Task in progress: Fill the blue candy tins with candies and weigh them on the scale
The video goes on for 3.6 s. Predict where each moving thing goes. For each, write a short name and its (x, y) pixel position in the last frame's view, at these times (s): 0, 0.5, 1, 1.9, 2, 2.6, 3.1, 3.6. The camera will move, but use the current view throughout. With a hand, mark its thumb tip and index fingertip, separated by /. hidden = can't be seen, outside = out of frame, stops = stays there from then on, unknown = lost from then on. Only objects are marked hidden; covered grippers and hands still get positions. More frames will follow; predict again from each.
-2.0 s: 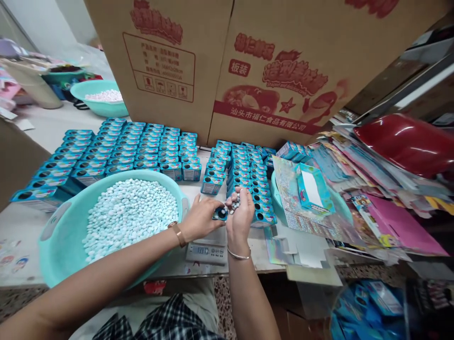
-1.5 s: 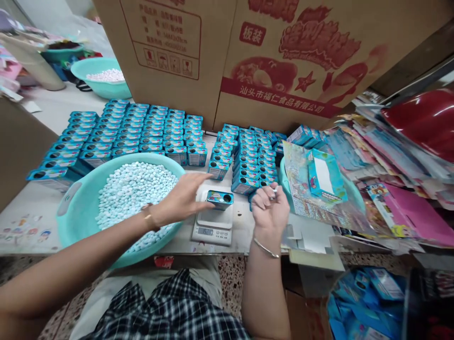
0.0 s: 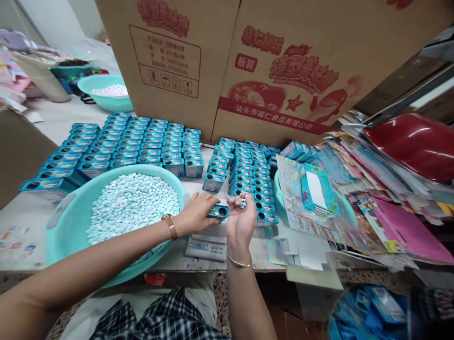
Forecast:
handful of pale candies: (242, 202) (247, 203) (286, 231) (264, 225) (265, 227) hidden hidden hidden
left hand: (218, 222)/(220, 204) (215, 223)/(218, 202) (201, 211)/(204, 189) (212, 214)/(215, 193) (212, 213)/(215, 192) (212, 218)/(218, 197) (220, 217)/(224, 202) (223, 225)/(236, 203)
right hand: (250, 194)/(243, 196) (254, 195)/(252, 200) (291, 223)/(291, 228) (271, 211)/(262, 216) (276, 212)/(267, 219) (240, 209)/(234, 206) (268, 217)/(260, 213) (265, 225)/(257, 221)

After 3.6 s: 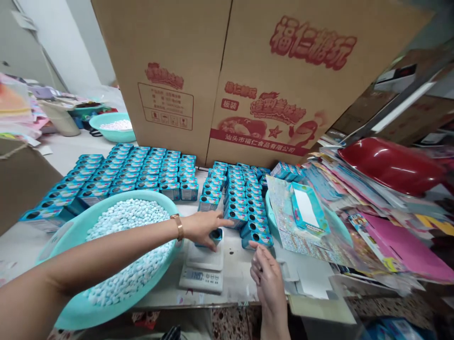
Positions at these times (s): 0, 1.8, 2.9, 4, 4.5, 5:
left hand: (217, 249)/(230, 225) (214, 188)/(213, 186) (186, 137)/(191, 149) unknown
right hand: (257, 247)/(251, 243) (238, 248)/(231, 244) (236, 242)/(227, 241) unknown

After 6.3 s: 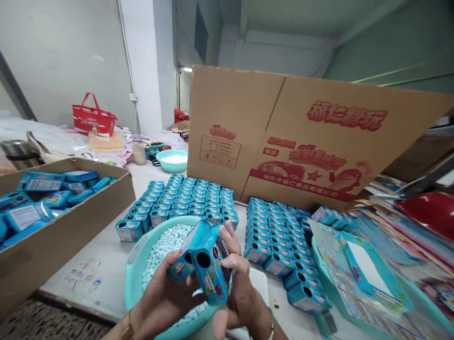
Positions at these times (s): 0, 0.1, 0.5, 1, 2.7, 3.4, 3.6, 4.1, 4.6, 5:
blue candy tin: (188, 253) (188, 256) (194, 290) (174, 246) (177, 242) (178, 243) (179, 237) (181, 238) (180, 261) (178, 238)
blue candy tin: (212, 270) (209, 276) (213, 319) (173, 271) (175, 257) (175, 257) (177, 250) (180, 250) (178, 274) (179, 250)
left hand: (184, 253)/(195, 257) (184, 257)/(196, 263) (196, 271)/(195, 307) (177, 269)/(173, 247) (182, 257)/(176, 232) (179, 260)/(176, 234) (181, 259)/(176, 233) (180, 261)/(179, 236) (174, 277)/(178, 259) (182, 255)/(177, 231)
right hand: (208, 331)/(220, 264) (221, 318)/(219, 271) (213, 326)/(195, 265) (196, 256)/(187, 235) (196, 216)/(193, 221) (190, 221)/(186, 226) (193, 216)/(186, 224) (197, 216)/(183, 226) unknown

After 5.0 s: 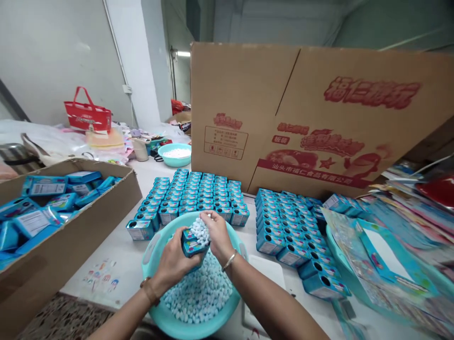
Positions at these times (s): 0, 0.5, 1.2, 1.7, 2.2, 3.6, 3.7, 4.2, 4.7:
blue candy tin: (192, 235) (193, 230) (189, 241) (197, 253) (177, 264) (201, 254) (191, 246) (199, 249) (197, 240)
blue candy tin: (194, 247) (193, 243) (190, 257) (195, 277) (175, 294) (193, 278) (186, 270) (195, 271) (195, 263)
handful of pale candies: hidden hidden hidden hidden hidden (221, 240) (226, 240) (230, 248) (237, 246)
left hand: (198, 252)/(190, 229) (199, 249)/(191, 226) (195, 262)/(187, 235) (199, 283)/(192, 245) (178, 301)/(173, 255) (198, 279)/(198, 245) (197, 270)/(194, 239) (200, 266)/(188, 227) (205, 264)/(186, 219)
right hand: (202, 213)/(202, 215) (203, 212)/(201, 214) (218, 220)/(213, 219) (213, 225)/(202, 235) (198, 285)/(194, 281) (228, 224)/(224, 225) (228, 225)/(225, 226) (231, 230)/(229, 231) (236, 233)/(234, 234)

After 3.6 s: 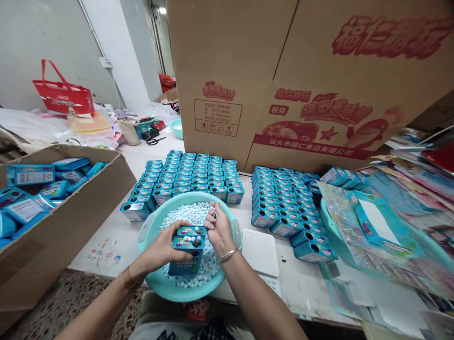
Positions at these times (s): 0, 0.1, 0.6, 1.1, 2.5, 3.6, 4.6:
blue candy tin: (192, 231) (181, 225) (189, 227) (186, 219) (281, 241) (271, 242) (209, 216)
blue candy tin: (187, 253) (179, 247) (188, 247) (187, 240) (265, 260) (201, 241) (201, 241)
handful of pale candies: (213, 217) (218, 217) (222, 224) (228, 222) (330, 269) (316, 265) (214, 222)
left hand: (188, 254)/(189, 223) (187, 246)/(185, 218) (190, 242)/(178, 207) (194, 241)/(175, 200) (265, 266)/(277, 249) (265, 255)/(267, 231) (198, 215)/(215, 215)
right hand: (220, 202)/(216, 204) (220, 203)/(216, 205) (223, 208)/(221, 209) (228, 211)/(225, 211) (330, 256)/(333, 260) (316, 251)/(320, 256) (215, 209)/(217, 212)

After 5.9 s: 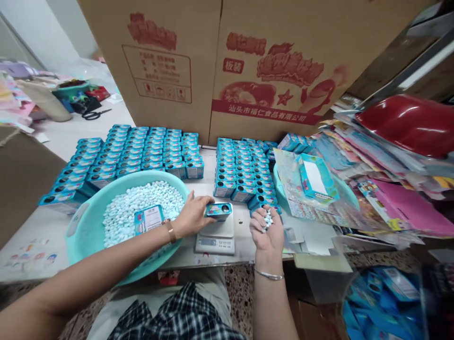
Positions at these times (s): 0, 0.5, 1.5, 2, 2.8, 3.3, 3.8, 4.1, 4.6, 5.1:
blue candy tin: (218, 212) (214, 212) (214, 212) (214, 212) (214, 212) (214, 212) (224, 203) (224, 182) (254, 227) (278, 227)
handful of pale candies: (267, 219) (269, 217) (196, 178) (234, 192) (283, 205) (281, 221) (289, 228) (304, 240) (322, 259) (290, 249)
left hand: (215, 220)/(216, 203) (166, 206)/(159, 181) (156, 204)/(139, 175) (178, 213)/(172, 186) (187, 208)/(185, 183) (198, 216)/(199, 193) (221, 208)/(223, 200) (221, 181)/(218, 173) (262, 221)/(252, 214) (273, 213)/(271, 222)
right hand: (270, 207)/(269, 209) (272, 206)/(271, 208) (191, 163)/(188, 168) (238, 174)/(236, 178) (285, 194)/(289, 199) (284, 208)/(284, 211) (292, 217)/(291, 219) (306, 230)/(305, 232) (326, 249)/(325, 251) (295, 238)/(292, 240)

